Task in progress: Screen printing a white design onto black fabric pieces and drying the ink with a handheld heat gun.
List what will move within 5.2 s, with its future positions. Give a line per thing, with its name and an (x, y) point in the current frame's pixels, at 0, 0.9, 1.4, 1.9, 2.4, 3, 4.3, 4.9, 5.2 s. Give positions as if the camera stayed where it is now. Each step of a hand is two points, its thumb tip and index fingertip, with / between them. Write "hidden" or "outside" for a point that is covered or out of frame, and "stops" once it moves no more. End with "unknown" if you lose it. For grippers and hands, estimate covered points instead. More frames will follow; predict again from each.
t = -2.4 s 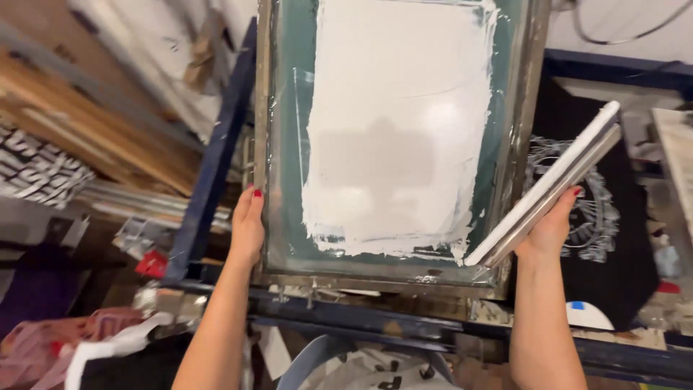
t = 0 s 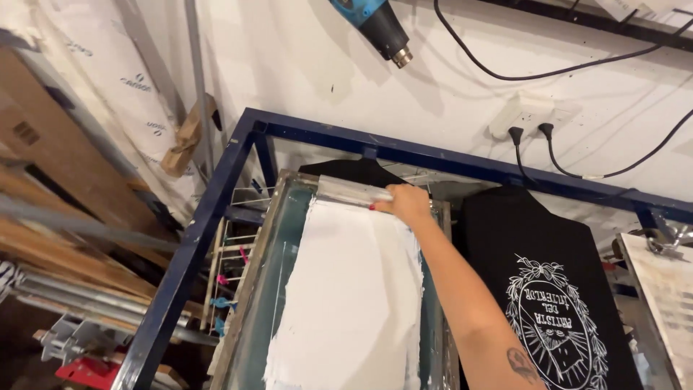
screen printing frame with green mesh and white ink: (344, 309) (344, 309) (344, 309) (344, 309) (354, 304) (432, 356) (488, 370) (477, 366) (480, 364)
metal squeegee: (363, 196) (372, 246) (349, 358) (335, 386) (459, 332) outside (492, 232) (483, 229) (480, 239)
left hand: (323, 380)/(325, 364) (326, 249)/(320, 243) (295, 358)/(292, 359) outside/(294, 382) (237, 328)/(230, 337) outside outside outside outside
right hand: (376, 206)/(386, 197) (366, 260)/(391, 246) (347, 369)/(381, 363) outside/(379, 389) (460, 334)/(456, 350) outside (521, 244)/(526, 236) (486, 241)/(516, 238) (479, 253)/(508, 251)

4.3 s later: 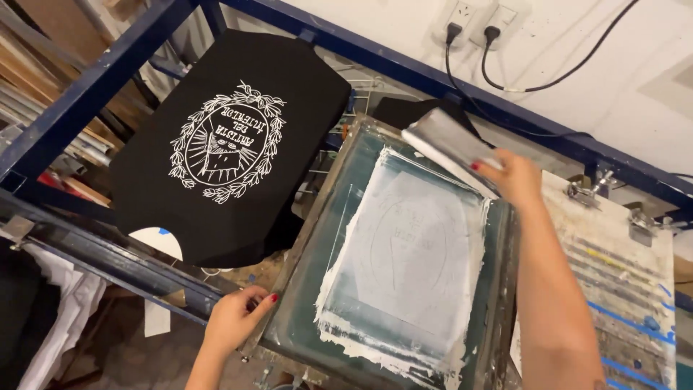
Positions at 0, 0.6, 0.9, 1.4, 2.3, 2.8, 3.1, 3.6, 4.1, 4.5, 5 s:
screen printing frame with green mesh and white ink: (403, 260) (396, 257) (401, 258) (405, 255) (414, 253) (437, 203) (433, 216) (416, 228) (407, 235) (404, 231) (410, 235)
metal squeegee: (455, 149) (446, 144) (443, 156) (397, 289) (524, 297) (588, 290) (570, 308) (519, 294) (532, 258) (444, 139) (443, 147)
left hand: (275, 296)/(268, 305) (269, 298)/(266, 305) (268, 294)/(265, 299) (270, 288)/(261, 304) (291, 242)/(290, 247) (289, 213)/(296, 214) (292, 224)/(296, 224) (296, 224)/(297, 225) (340, 360)/(341, 339) (339, 358)/(348, 340) (396, 210)/(411, 205)
right hand: (476, 164)/(487, 161) (446, 157)/(477, 160) (437, 169)/(468, 175) (387, 300)/(425, 301) (545, 302)/(516, 310) (602, 312)/(569, 289) (580, 323)/(553, 307) (536, 303)/(515, 302) (546, 278)/(531, 270) (452, 151)/(469, 144) (441, 161)/(458, 154)

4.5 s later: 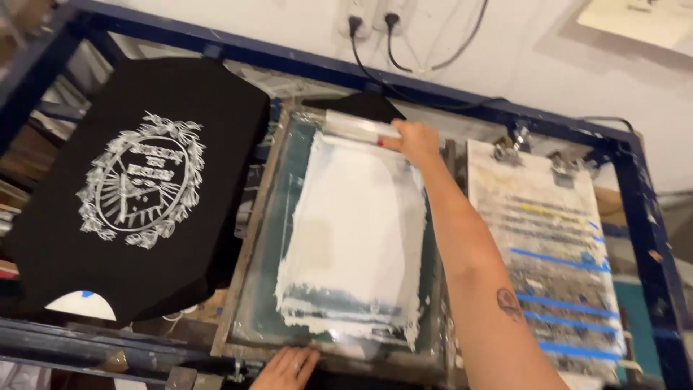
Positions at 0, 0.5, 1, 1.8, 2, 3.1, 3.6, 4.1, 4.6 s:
screen printing frame with green mesh and white ink: (352, 230) (356, 233) (356, 233) (356, 233) (356, 233) (532, 294) (563, 315) (544, 306) (539, 302)
metal squeegee: (370, 131) (372, 139) (375, 169) (344, 305) (375, 270) (671, 346) (676, 363) (548, 205) (543, 189)
left hand: (312, 373)/(318, 352) (335, 212)/(347, 204) (335, 172)/(334, 168) (317, 310)/(311, 298) (283, 259)/(274, 232) (398, 357)/(397, 360) (448, 363)/(438, 369) (439, 370)/(427, 377) (446, 377)/(436, 376)
right hand: (380, 141)/(395, 132) (373, 154)/(388, 143) (368, 181)/(391, 168) (342, 318)/(374, 305) (385, 284)/(414, 271) outside/(666, 359) outside/(675, 376) (559, 214)/(571, 211) (550, 198)/(561, 189)

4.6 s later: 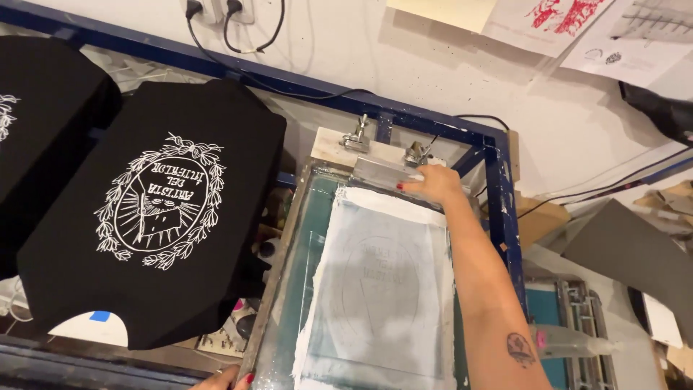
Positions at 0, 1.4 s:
screen printing frame with green mesh and white ink: (374, 292) (380, 307)
metal squeegee: (395, 178) (488, 357)
left hand: (250, 372)/(250, 374) (246, 368)/(244, 350)
right hand: (397, 186)/(417, 180) (491, 344)/(504, 348)

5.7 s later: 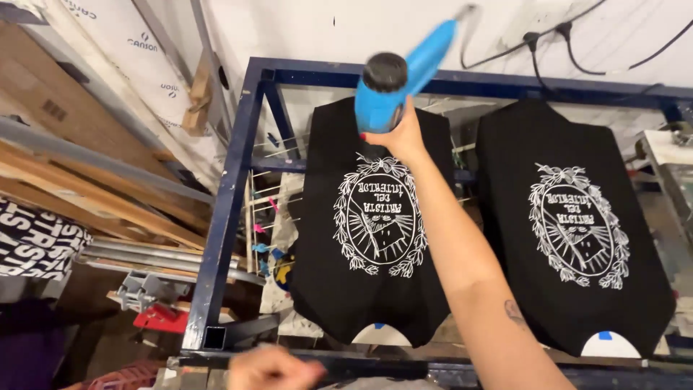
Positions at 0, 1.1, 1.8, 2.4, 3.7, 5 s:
blue heat gun: (384, 92) (437, 102) (462, 154) (476, 195) (389, 183) (383, 166)
left hand: (307, 352)/(287, 371) (279, 325)/(278, 326) (303, 333)/(289, 334) (298, 330)/(285, 326) (299, 332)/(289, 330) (258, 362)/(267, 355)
right hand: (361, 133)/(390, 89) (406, 141)/(441, 99) (438, 192)/(449, 156) (452, 238)/(461, 195) (362, 219)/(389, 169) (360, 210)/(375, 158)

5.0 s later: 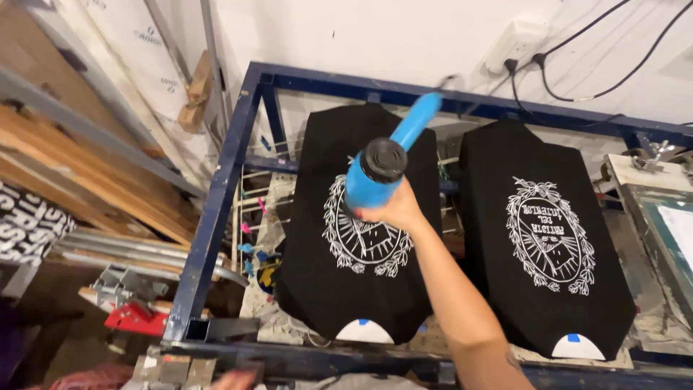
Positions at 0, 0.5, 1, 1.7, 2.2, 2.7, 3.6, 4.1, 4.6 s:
blue heat gun: (379, 171) (411, 178) (414, 184) (436, 190) (456, 199) (465, 200) (367, 184) (418, 187) (458, 210)
right hand: (355, 212)/(371, 164) (379, 221)/(398, 177) (387, 230)/(403, 184) (410, 230)/(429, 189) (426, 235)/(443, 201) (426, 233)/(447, 196) (344, 222)/(358, 179) (386, 226)/(402, 189) (421, 252)/(445, 214)

